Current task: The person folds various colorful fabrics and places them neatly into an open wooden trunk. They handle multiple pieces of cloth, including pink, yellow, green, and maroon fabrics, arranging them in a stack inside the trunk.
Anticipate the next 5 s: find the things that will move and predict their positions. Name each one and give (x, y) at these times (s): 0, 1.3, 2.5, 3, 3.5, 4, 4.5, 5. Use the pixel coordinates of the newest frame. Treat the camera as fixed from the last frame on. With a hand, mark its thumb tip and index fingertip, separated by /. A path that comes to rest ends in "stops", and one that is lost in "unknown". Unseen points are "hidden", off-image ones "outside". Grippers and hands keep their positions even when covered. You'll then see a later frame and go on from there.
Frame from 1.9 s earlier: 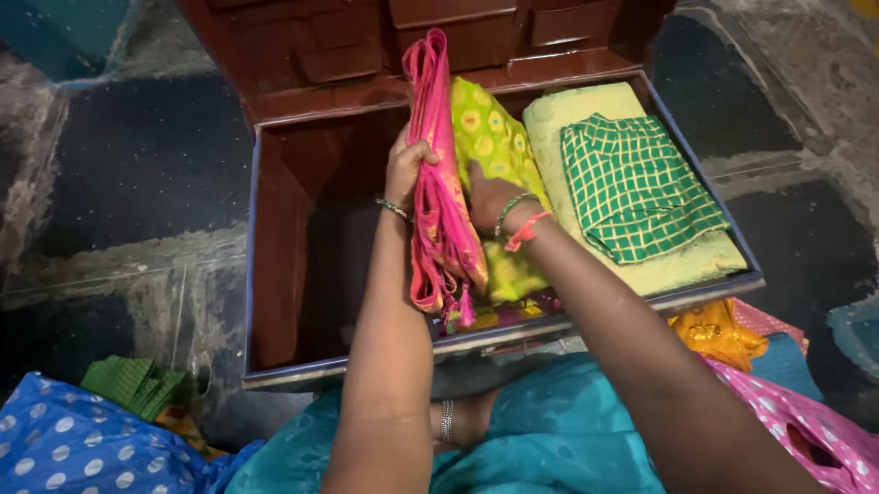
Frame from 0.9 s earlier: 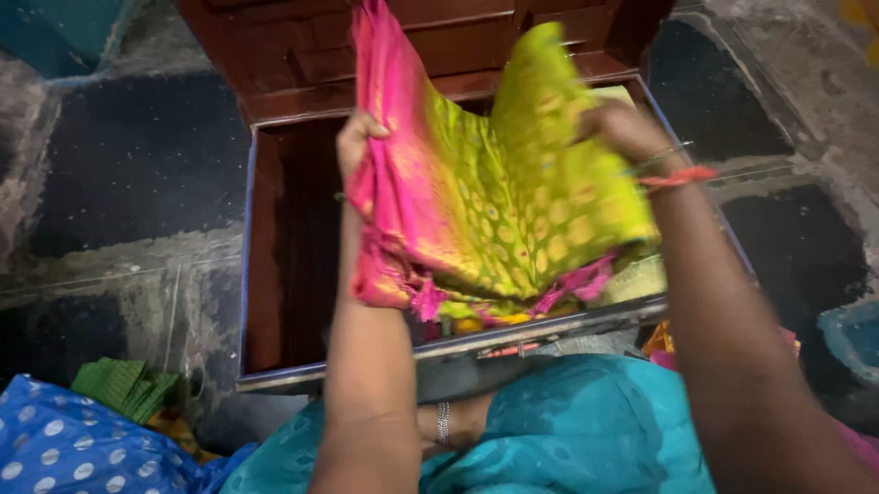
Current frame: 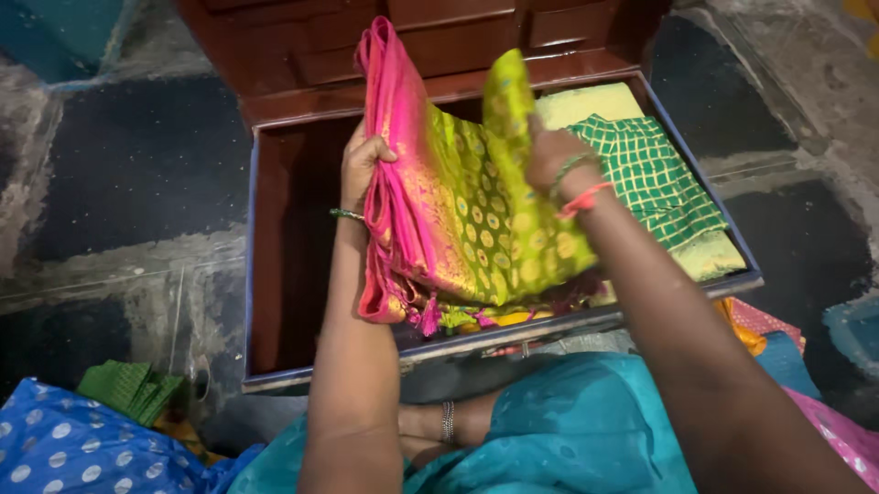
lime-green saree with pink border: (467, 199) (493, 197) (486, 192) (493, 198) (497, 198) (494, 194) (484, 195) (490, 203)
left hand: (388, 150)/(391, 100) (388, 156)/(390, 114) (487, 161)/(482, 119) (542, 167)/(517, 150) (570, 261)/(558, 230) (577, 280)/(581, 253) (566, 275)/(571, 243) (576, 254)/(569, 230)
right hand: (541, 167)/(533, 114) (566, 193)/(640, 110) (491, 217)/(494, 185) (542, 160)/(535, 172) (529, 187)/(543, 184) (469, 193)/(474, 155) (474, 155)/(490, 124) (480, 144)/(496, 118)

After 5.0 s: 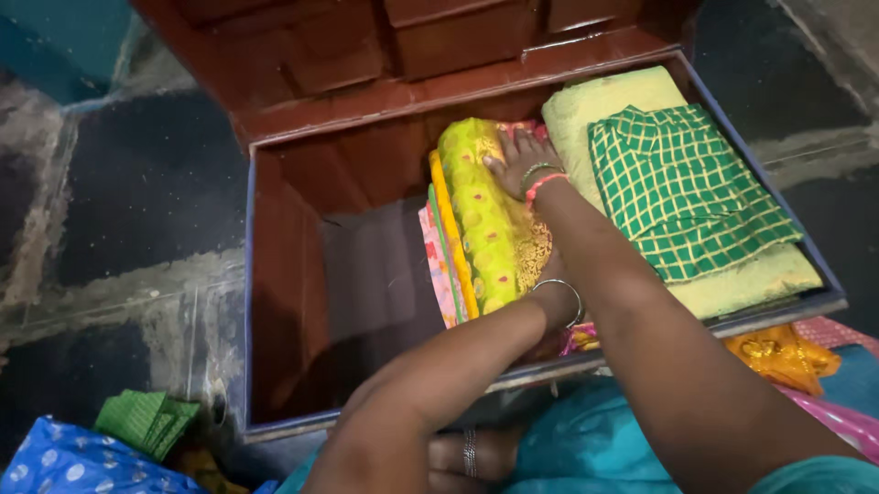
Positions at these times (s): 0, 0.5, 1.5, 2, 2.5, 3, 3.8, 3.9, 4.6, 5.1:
lime-green saree with pink border: (501, 220) (499, 220) (495, 231) (493, 231) (490, 235) (496, 233) (490, 231) (491, 229) (501, 237) (514, 242)
left hand: (601, 273)/(592, 245) (612, 313)/(600, 255) (580, 316)/(593, 260) (582, 317)/(592, 265) (571, 333)/(586, 284) (567, 345)/(589, 288) (564, 347)/(581, 290) (555, 348)/(591, 296) (575, 337)/(594, 306) (502, 234)/(473, 187)
right hand: (487, 157)/(504, 126) (513, 172)/(519, 141) (478, 159)/(503, 127) (446, 167)/(464, 122) (435, 189)/(457, 138) (450, 207)/(467, 158) (472, 176)/(486, 139) (472, 170)/(486, 131) (488, 176)/(500, 143) (526, 278)/(519, 189)

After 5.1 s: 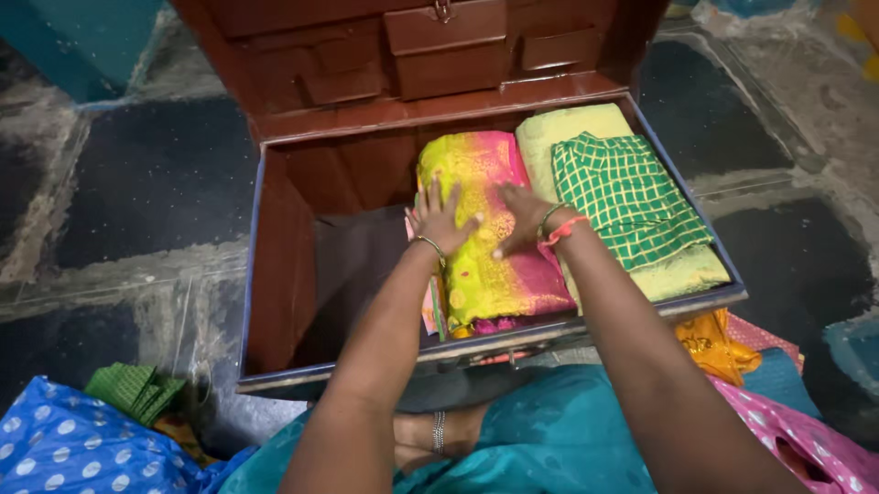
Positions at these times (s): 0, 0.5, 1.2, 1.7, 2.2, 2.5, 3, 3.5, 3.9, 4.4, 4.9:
left hand: (481, 223)/(458, 183) (500, 241)/(476, 195) (498, 301)/(458, 223) (499, 261)/(481, 222) (495, 261)/(484, 223) (490, 263)/(492, 228) (478, 194)/(480, 175) (509, 177)/(500, 152) (507, 177)/(496, 157) (502, 172)/(494, 153) (501, 173)/(496, 153)
right hand: (499, 259)/(497, 185) (501, 274)/(494, 191) (528, 301)/(503, 221) (531, 285)/(501, 209) (523, 292)/(498, 208) (530, 279)/(497, 215) (511, 254)/(500, 194) (479, 265)/(477, 188) (480, 271)/(475, 189) (504, 289)/(482, 201) (503, 287)/(482, 199)

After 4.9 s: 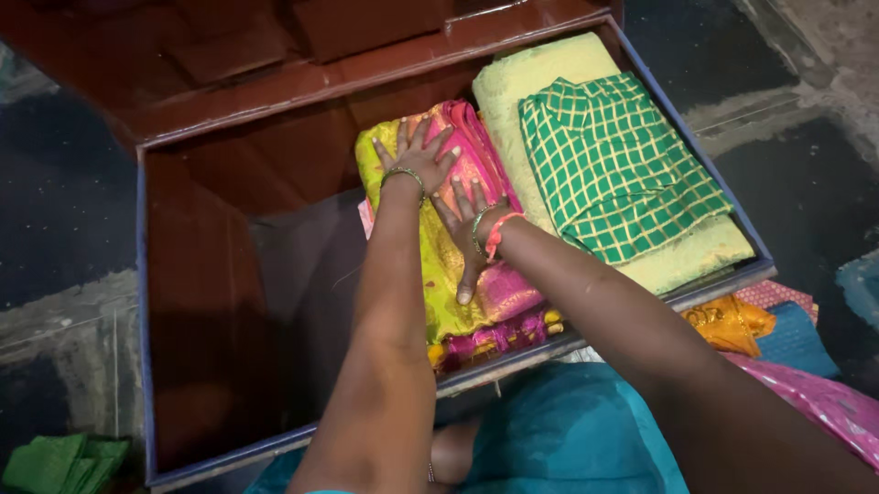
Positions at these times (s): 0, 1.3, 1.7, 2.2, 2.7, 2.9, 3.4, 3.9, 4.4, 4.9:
left hand: (456, 155)/(449, 128) (447, 174)/(442, 141) (425, 206)/(406, 166) (424, 209)/(403, 170) (446, 221)/(401, 190) (449, 232)/(399, 199) (453, 258)/(402, 213) (342, 227)/(322, 196) outside outside
right hand: (470, 304)/(436, 194) (461, 314)/(434, 196) (464, 320)/(437, 203) (464, 324)/(435, 208) (463, 320)/(435, 208) (459, 321)/(435, 210) (455, 320)/(437, 219) (344, 255)/(323, 223) outside outside

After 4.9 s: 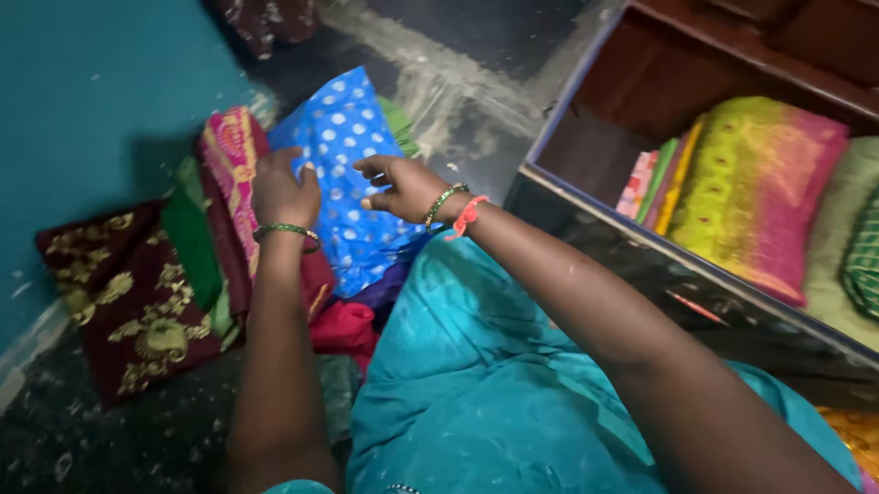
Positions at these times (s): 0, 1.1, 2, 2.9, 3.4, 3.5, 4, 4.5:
pink cloth with gold grid and circle pattern: (236, 185) (258, 206) (271, 208) (290, 190) (367, 139) (393, 124) (593, 75) (723, 100)
left hand: (307, 167)/(294, 151) (282, 224)/(241, 188) (299, 205)/(275, 177) (324, 182)/(312, 147) (397, 143)/(393, 97) (426, 134)/(421, 81) (670, 66)/outside (817, 87)/(841, 13)
right hand: (366, 206)/(356, 165) (286, 217)/(279, 200) (250, 168)/(263, 162) (291, 140)/(302, 129) (365, 79)/(367, 54) (394, 68)/(398, 36) outside outside

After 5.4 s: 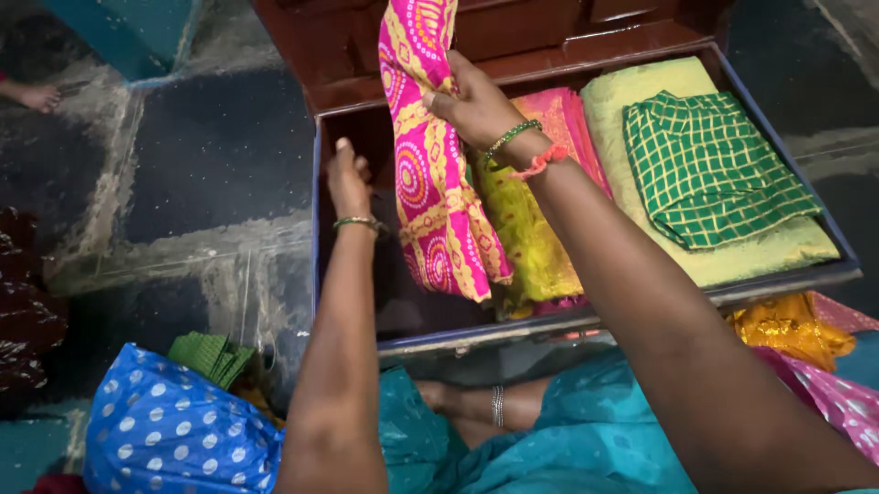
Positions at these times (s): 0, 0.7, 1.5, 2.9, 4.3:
pink cloth with gold grid and circle pattern: (433, 158) (435, 184) (402, 188) (421, 238) (420, 259)
left hand: (338, 142)/(355, 145) (368, 157)/(408, 168) (377, 178)/(379, 167) (381, 203)/(376, 197) unknown
right hand: (423, 100)/(419, 61) (453, 128)/(453, 116) (441, 167)/(445, 133) (441, 224)/(443, 185) (462, 269)/(447, 242)

